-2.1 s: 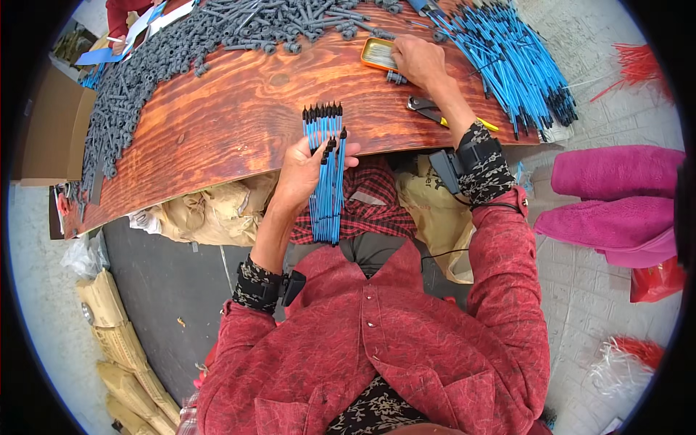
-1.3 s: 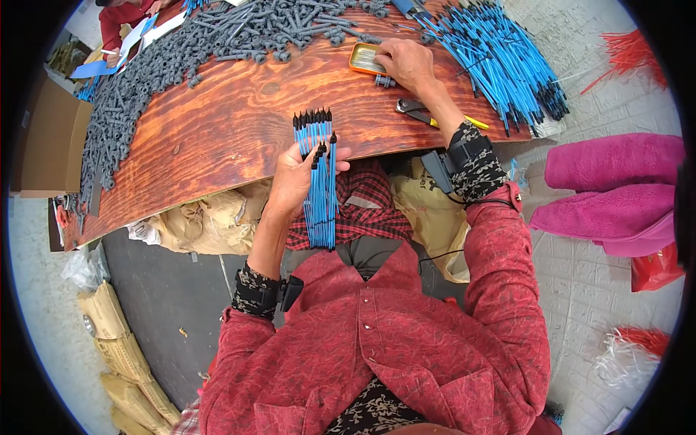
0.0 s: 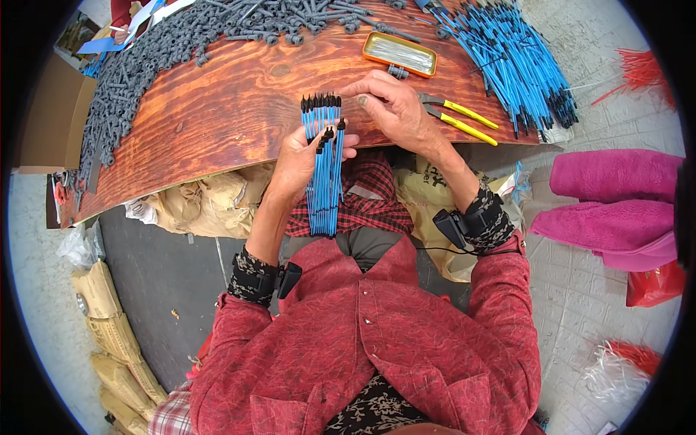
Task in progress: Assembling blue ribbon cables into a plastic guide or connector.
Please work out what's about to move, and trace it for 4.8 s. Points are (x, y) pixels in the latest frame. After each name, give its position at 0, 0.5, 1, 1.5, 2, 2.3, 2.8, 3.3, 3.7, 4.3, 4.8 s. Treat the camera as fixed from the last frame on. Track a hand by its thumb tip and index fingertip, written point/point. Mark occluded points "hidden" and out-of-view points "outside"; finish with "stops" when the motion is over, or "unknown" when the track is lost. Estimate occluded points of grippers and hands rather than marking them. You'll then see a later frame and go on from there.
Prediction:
thin metal wire pin: (347, 98) (347, 99) (347, 99) (342, 101) (343, 102) (341, 102) (336, 102) (338, 103) (333, 104) stops
left hand: (334, 126)/(342, 122) (334, 125)/(341, 122) (336, 126)/(343, 124) (333, 126)/(344, 122) (334, 128)/(346, 124) (337, 132)/(345, 124) (315, 112)/(345, 121) (317, 113)/(346, 123) (320, 113)/(347, 121) stops
right hand: (366, 100)/(348, 94) (364, 101)/(348, 94) (365, 102)/(349, 95) (360, 102)/(345, 94) (360, 102)/(334, 93) (357, 100)/(334, 93) (352, 98)/(334, 93) (356, 99)/(337, 95) (351, 99)/(339, 95) stops

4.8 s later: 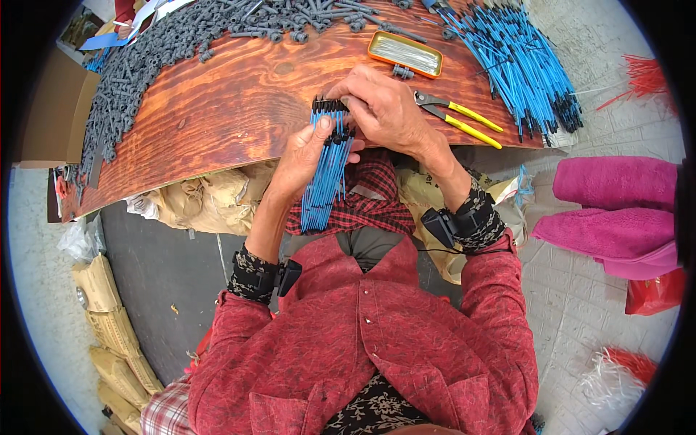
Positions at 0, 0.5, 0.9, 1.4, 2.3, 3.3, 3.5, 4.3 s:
bundle of blue ribs with black tips: (325, 164) (326, 170) (331, 161) (338, 147) stops
left hand: (327, 115)/(350, 122) (341, 137)/(348, 136) (335, 134)/(343, 127) (343, 127)/(355, 121) (339, 131)/(345, 130) stops
right hand: (353, 99)/(341, 94) (332, 108)/(324, 99) (375, 88)/(337, 97) (376, 83)/(330, 109) (360, 97)/(328, 122) (401, 56)/(402, 51) (403, 55)/(403, 56) (398, 69)/(395, 68)

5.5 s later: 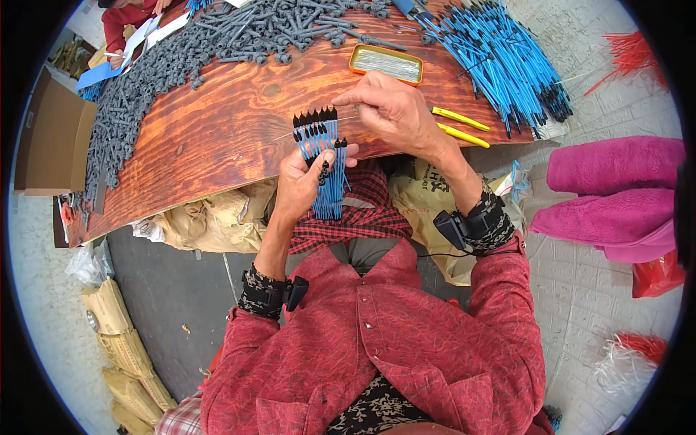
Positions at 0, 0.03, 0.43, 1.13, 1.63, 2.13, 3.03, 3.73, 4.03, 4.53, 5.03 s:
thin metal wire pin: (347, 107) (347, 106) (345, 108) (344, 110) (348, 111) (342, 111) (341, 116) (330, 120) (324, 119) (318, 119) (316, 121)
right hand: (369, 107)/(345, 97) (369, 108)/(345, 98) (365, 109)/(344, 98) (364, 113)/(338, 102) (366, 112)/(341, 99) (354, 111)/(341, 106) (355, 114)/(338, 107) (341, 120)/(331, 112) (336, 117)/(330, 110) (329, 117)/(318, 108) (329, 118)/(316, 110)

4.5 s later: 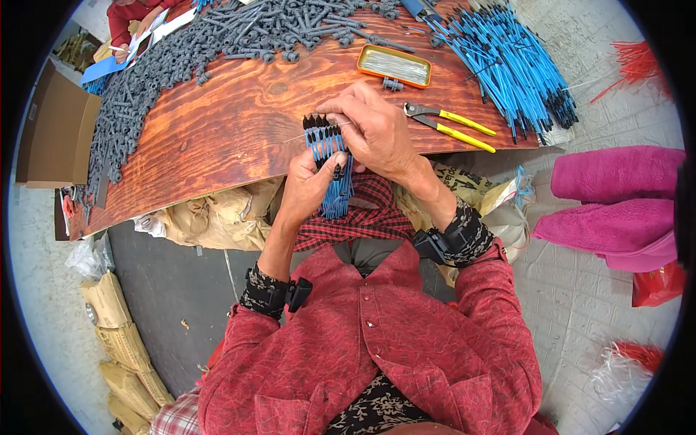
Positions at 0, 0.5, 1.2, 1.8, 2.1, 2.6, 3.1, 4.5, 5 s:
thin metal wire pin: (319, 130) (319, 131) (313, 131) (309, 137) (312, 134) (311, 138) (308, 141) stops
left hand: (342, 154)/(351, 148) (342, 155)/(351, 146) (339, 153)/(348, 147) (339, 161)/(349, 155) (344, 156)/(349, 161) (338, 161)/(349, 158) (337, 162)/(346, 161) (334, 161)/(343, 159) (335, 161)/(342, 154)
right hand: (337, 118)/(326, 109) (336, 119)/(323, 110) (329, 120)/(312, 115) (321, 127)/(308, 119) (328, 121)/(317, 115) (325, 125)/(314, 120) (317, 134)/(310, 124) (311, 129)/(308, 122) (312, 130)/(307, 119)

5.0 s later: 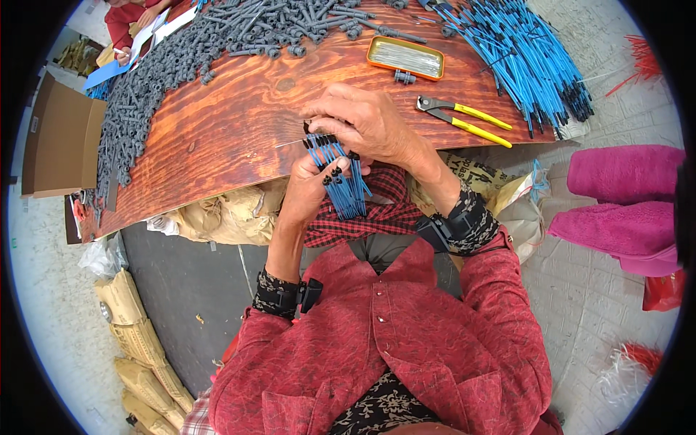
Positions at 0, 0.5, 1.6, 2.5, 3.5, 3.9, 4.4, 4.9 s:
bundle of blue ribs with black tips: (337, 170) (337, 170) (330, 227) (320, 262) (355, 297) (362, 314) (367, 312) (371, 314)
thin metal wire pin: (312, 138) (316, 135) hidden hidden (360, 335) (348, 370) (361, 373) (371, 379)
thin metal wire pin: hidden (323, 126) hidden hidden (353, 297) (352, 349) (362, 353) (367, 361)
left hand: (346, 160)/(353, 152) (344, 160)/(351, 146) (302, 215)/(306, 213) (327, 277)/(323, 262) (363, 334)/(372, 303) (369, 344)/(382, 324) (371, 353)/(389, 334) (337, 363)/(358, 380)
right hand: (320, 128)/(314, 118) (349, 120)/(348, 116) (335, 251)/(328, 205) (350, 271)/(330, 249) (380, 243)/(358, 251) (372, 274)/(345, 280) (352, 268)/(340, 273) (352, 276)/(350, 282)

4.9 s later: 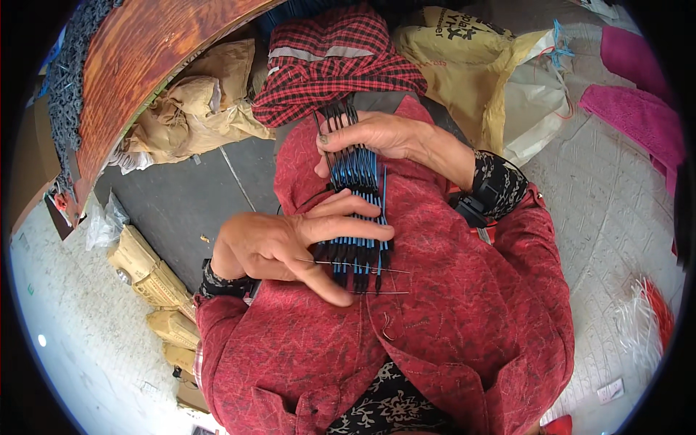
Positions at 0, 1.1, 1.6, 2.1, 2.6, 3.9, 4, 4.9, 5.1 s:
thin metal wire pin: (360, 293) (354, 285) (360, 286) (355, 279) (351, 265) (360, 283) stops
thin metal wire pin: (352, 266) (354, 265) (360, 266) (356, 262) (349, 248) (358, 263) stops
left hand: (311, 274)/(337, 301) (347, 115)/(368, 114) (360, 117)/(379, 121) (341, 118)/(368, 117) (349, 109)/(359, 110) (359, 111)/(372, 112) stops
right hand: (323, 144)/(324, 155) (329, 167)/(331, 164) (298, 96)/(281, 89) (289, 162)/(264, 147) unknown

